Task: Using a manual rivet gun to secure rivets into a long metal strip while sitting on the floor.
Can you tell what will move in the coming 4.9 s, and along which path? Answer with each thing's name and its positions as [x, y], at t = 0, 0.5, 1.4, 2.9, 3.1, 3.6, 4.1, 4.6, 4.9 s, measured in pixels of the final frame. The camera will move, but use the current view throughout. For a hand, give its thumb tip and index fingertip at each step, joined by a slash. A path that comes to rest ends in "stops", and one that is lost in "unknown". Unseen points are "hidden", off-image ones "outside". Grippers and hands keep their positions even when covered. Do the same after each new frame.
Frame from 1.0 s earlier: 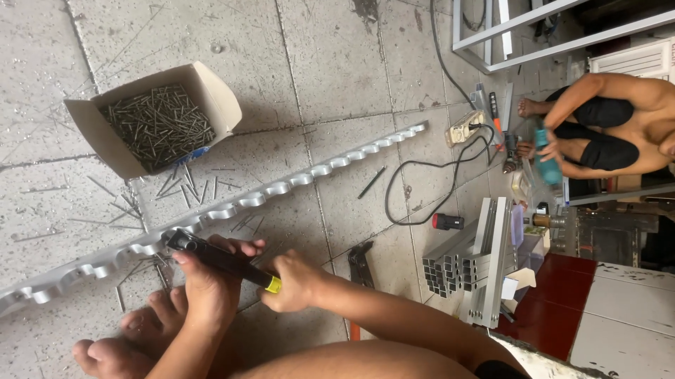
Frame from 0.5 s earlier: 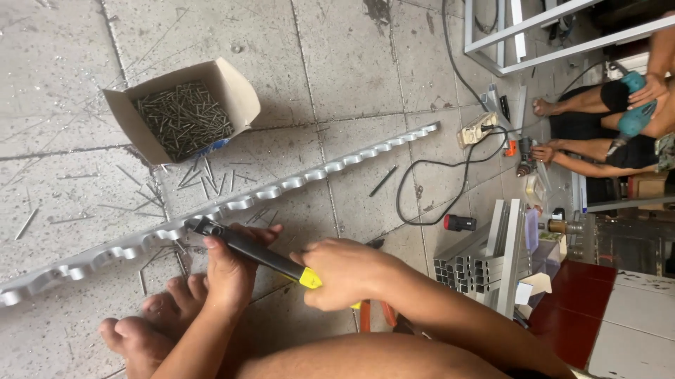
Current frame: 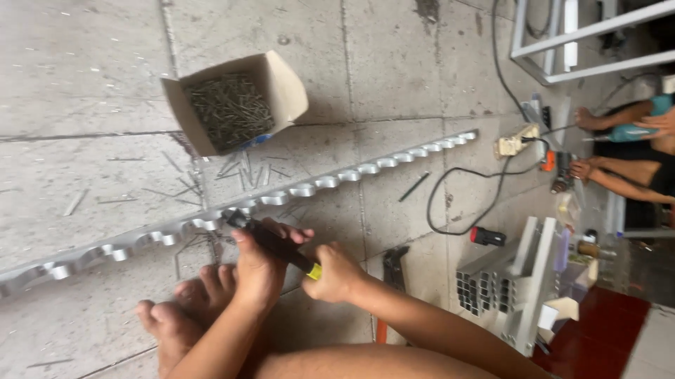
black hand rivet gun with yellow grips: [270, 242] [284, 239] [286, 235] [287, 263] [299, 249] [269, 245] [284, 255] [283, 292] [269, 298]
small metal blind rivet: hidden hidden hidden hidden hidden hidden [213, 119] [178, 298] [185, 306]
left hand: [227, 229]/[283, 233] [246, 231]/[292, 230] [269, 234]/[296, 232] [298, 287]/[285, 263] [198, 292]/[208, 288] [282, 268]/[271, 243] [278, 272]/[272, 253] [278, 287]/[273, 290] [275, 290]/[258, 289]
right hand: [306, 279]/[315, 273] [349, 293]/[336, 278] [315, 270]/[325, 272] [222, 124]/[210, 116] [215, 123]/[210, 119] [207, 102]/[222, 105] [222, 131]/[208, 116] [205, 295]/[163, 301] [217, 300]/[170, 311]

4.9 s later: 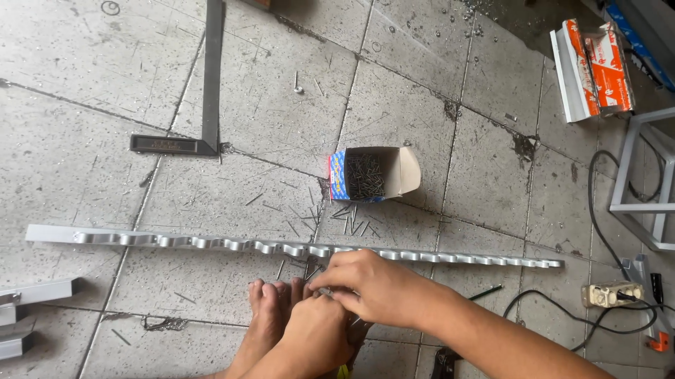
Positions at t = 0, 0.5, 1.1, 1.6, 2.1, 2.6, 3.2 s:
black hand rivet gun with yellow grips: [351, 335] [356, 335] [354, 327] [373, 255] [376, 295] [348, 318] [349, 307]
small metal blind rivet: [322, 292] [327, 288] [326, 280] [323, 266] [321, 253] hidden hidden
left hand: [358, 329]/[343, 324] [354, 326]/[339, 318] [351, 313]/[341, 311] [373, 267]/[361, 255] [388, 299]/[372, 296] [351, 301]/[346, 300] [350, 293]/[346, 296]
right hand: [340, 297]/[314, 291] [344, 291]/[323, 280] [346, 283]/[319, 274] [378, 320]/[379, 278] [373, 377]/[351, 339] [360, 367]/[362, 348] [362, 355]/[362, 335]

